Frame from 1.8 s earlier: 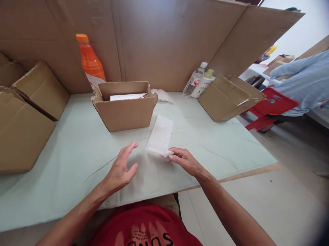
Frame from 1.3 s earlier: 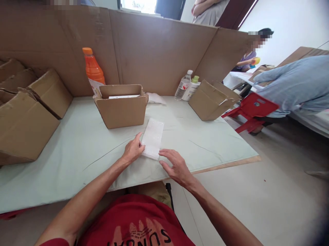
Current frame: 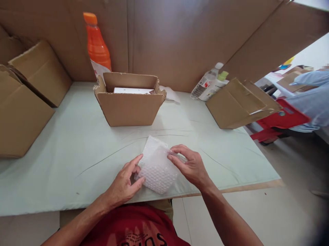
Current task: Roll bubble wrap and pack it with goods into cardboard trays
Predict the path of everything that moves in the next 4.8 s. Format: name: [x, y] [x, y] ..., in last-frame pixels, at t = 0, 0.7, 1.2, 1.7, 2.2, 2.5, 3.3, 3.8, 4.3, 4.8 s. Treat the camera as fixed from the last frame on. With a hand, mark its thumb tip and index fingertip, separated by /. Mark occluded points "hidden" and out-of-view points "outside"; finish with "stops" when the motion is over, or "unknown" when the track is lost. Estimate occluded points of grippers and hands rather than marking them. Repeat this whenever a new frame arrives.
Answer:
bubble wrap sheet: [157, 166] [152, 162] [156, 150] [153, 152] [150, 157] [151, 158] [146, 161] [147, 159] [143, 144] [120, 86]
left hand: [140, 176]/[142, 155] [133, 160]/[137, 150] [131, 148]/[136, 139] [135, 160]/[142, 160] [139, 168]/[143, 171] [139, 164]/[144, 151] [137, 162]/[141, 150] [137, 165]/[134, 144] [130, 147]/[130, 141] [113, 133]/[106, 114]
right hand: [169, 154]/[168, 154] [162, 144]/[163, 145] [168, 137]/[170, 134] [164, 140]/[163, 134] [154, 177]/[154, 156] [156, 167]/[152, 163] [155, 165]/[152, 160] [152, 161]/[153, 160] [152, 144]/[153, 140] [117, 75]/[118, 78]

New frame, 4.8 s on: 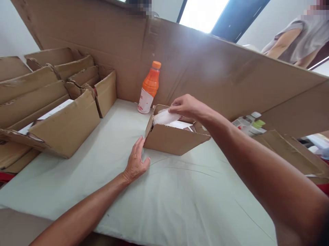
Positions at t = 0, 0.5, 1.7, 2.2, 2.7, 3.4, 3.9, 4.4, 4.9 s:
bubble wrap sheet: [166, 117] [160, 120] [186, 137] [194, 161] hidden hidden hidden hidden hidden
cardboard tray with white box: [174, 134] [174, 134] [206, 159] [220, 188] [320, 241] [304, 209] stops
cardboard tray with white box: [57, 125] [57, 125] [57, 125] [57, 125] [57, 125] [57, 125] [57, 125] [69, 120] [155, 166]
left hand: [146, 157]/[145, 138] [147, 158]/[146, 137] [179, 172]/[174, 152] [185, 187]/[178, 166] [213, 207]/[211, 184] [190, 217]/[200, 209] [151, 197]/[162, 184] [63, 121]/[68, 99] [131, 195]/[153, 186]
right hand: [171, 111]/[171, 113] [154, 117]/[156, 118] [217, 182]/[221, 178] unknown

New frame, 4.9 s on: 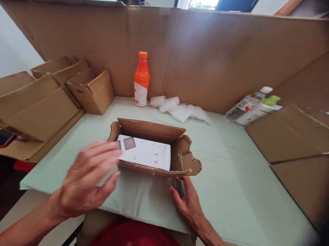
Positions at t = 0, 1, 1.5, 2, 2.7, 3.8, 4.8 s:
cardboard tray with white box: [150, 152] [152, 126] [154, 119] [156, 112] stops
bubble wrap sheet: [169, 104] [169, 104] [171, 105] [193, 140] [193, 141] [190, 158] [185, 169]
left hand: [114, 168]/[122, 153] [135, 141]/[131, 133] unknown
right hand: [173, 185]/[175, 169] [181, 146]/[176, 141] [179, 97]/[177, 97] [207, 155]/[201, 154] [194, 143]/[194, 136] [198, 159]/[194, 152] [180, 203]/[182, 186]

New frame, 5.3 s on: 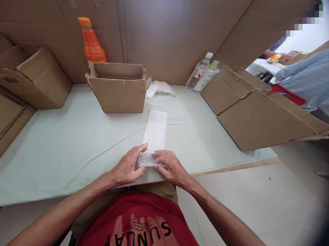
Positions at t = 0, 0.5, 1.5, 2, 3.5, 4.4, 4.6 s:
cardboard tray with white box: [119, 90] [119, 90] [119, 90] [119, 90] [119, 90] [127, 93] [128, 92]
bubble wrap sheet: [153, 138] [152, 141] [153, 143] [150, 147] [155, 106] [142, 72] [144, 74]
left hand: [141, 167]/[148, 146] [143, 157]/[148, 142] [144, 158]/[150, 144] [143, 160]/[150, 146] [109, 109]/[93, 94] [112, 109]/[101, 98] [112, 109]/[101, 98]
right hand: [156, 165]/[155, 165] [156, 172]/[153, 165] [160, 160]/[156, 154] [159, 160]/[154, 153] [161, 105]/[161, 102] [143, 67]/[144, 71] [146, 71]/[145, 74]

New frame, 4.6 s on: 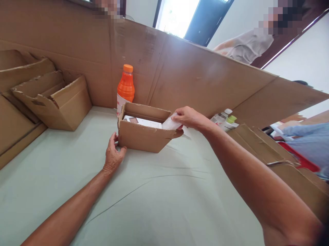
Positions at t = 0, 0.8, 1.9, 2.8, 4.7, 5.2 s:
cardboard tray with white box: [147, 131] [145, 131] [162, 177] [233, 155] [230, 148] [230, 148]
bubble wrap sheet: [171, 123] [165, 128] [187, 187] hidden hidden hidden
cardboard tray with red snack packets: [58, 102] [58, 102] [58, 102] hidden [61, 101] [124, 216]
left hand: [125, 146]/[117, 131] [125, 146]/[117, 131] [133, 194]/[125, 178] [215, 160]/[210, 145] [59, 97]/[57, 82] [52, 244]/[63, 217]
right hand: [174, 121]/[172, 123] [178, 124]/[173, 125] [189, 214]/[189, 206] [232, 182]/[240, 171] unknown

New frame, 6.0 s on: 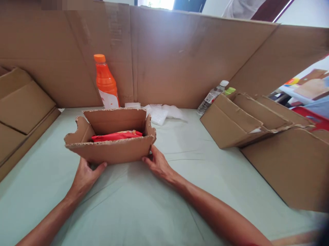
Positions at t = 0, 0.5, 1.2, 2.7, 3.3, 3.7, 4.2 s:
bubble wrap sheet: [146, 109] [151, 109] [162, 144] [163, 198] [162, 194] [165, 191] [159, 199]
right hand: [146, 160]/[142, 147] [151, 116]/[148, 112] [192, 161]/[184, 158] [170, 169]/[165, 160] [176, 242]/[166, 223] [179, 227]/[174, 214] [178, 225]/[171, 215]

